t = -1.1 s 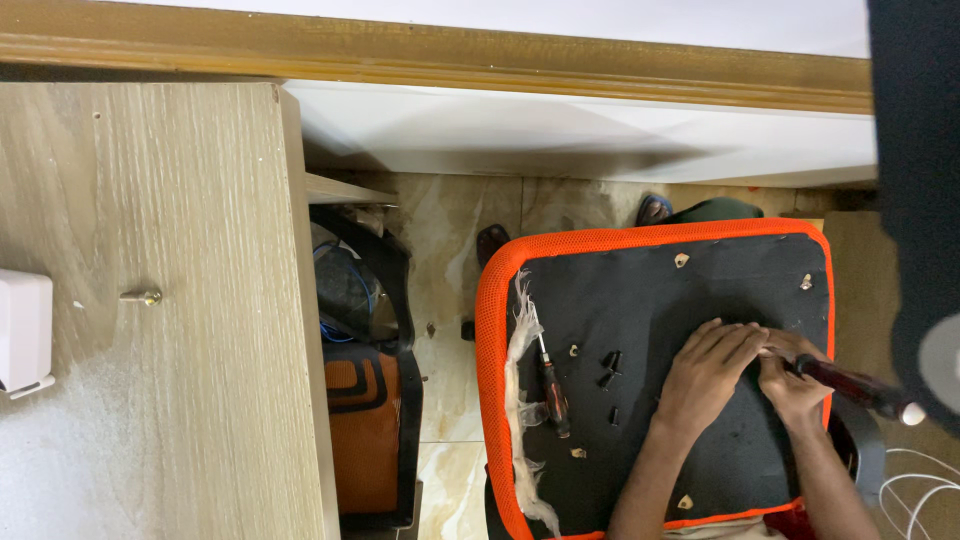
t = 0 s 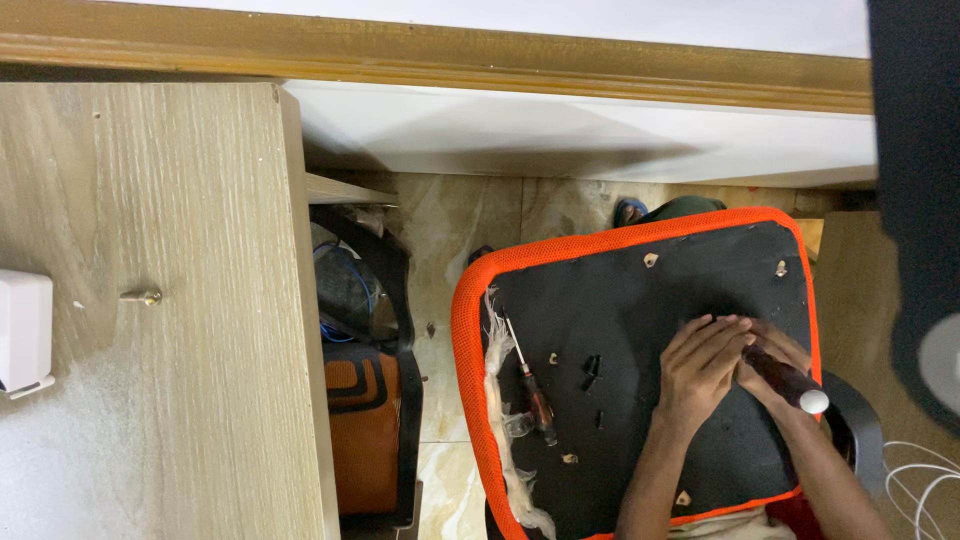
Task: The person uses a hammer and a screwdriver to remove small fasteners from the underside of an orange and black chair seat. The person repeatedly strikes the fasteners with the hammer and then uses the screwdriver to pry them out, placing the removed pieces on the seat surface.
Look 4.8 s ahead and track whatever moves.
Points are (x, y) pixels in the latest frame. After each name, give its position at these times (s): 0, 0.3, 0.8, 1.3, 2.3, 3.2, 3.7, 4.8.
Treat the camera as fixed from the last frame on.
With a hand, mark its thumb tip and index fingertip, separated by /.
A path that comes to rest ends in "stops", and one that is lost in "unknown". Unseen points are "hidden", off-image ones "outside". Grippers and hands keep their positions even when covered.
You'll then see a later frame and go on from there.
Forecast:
large dark red screwdriver with silver end cap: (777, 372) (803, 384) (820, 391) (816, 383) (826, 383) (833, 389) (816, 396) (829, 390)
left hand: (739, 342)/(748, 334) (746, 347)/(758, 337) (755, 358)/(766, 344) (749, 350)/(762, 340) (760, 359)/(770, 350) stops
right hand: (732, 343)/(737, 334) (742, 335)/(747, 340) (751, 344)/(754, 352) (749, 336)/(750, 347) (756, 338)/(751, 335) (765, 344)/(768, 341) (754, 344)/(757, 344) (761, 339)/(763, 343)

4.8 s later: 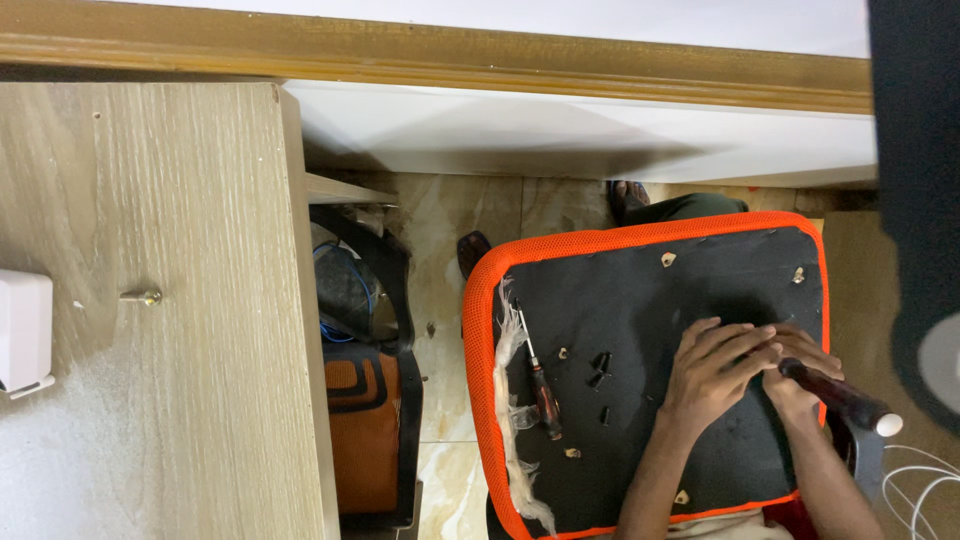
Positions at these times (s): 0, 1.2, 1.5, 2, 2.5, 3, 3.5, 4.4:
large dark red screwdriver with silver end cap: (830, 391) (832, 378) (817, 384) (819, 393) (806, 392) (819, 408) (818, 395) (798, 402)
right hand: (761, 340)/(764, 344) (757, 342)/(758, 343) (755, 338)/(761, 342) (757, 338)/(756, 342) (750, 344)/(751, 347) (736, 347)/(742, 345) (748, 340)/(747, 350) (750, 355)/(760, 351)

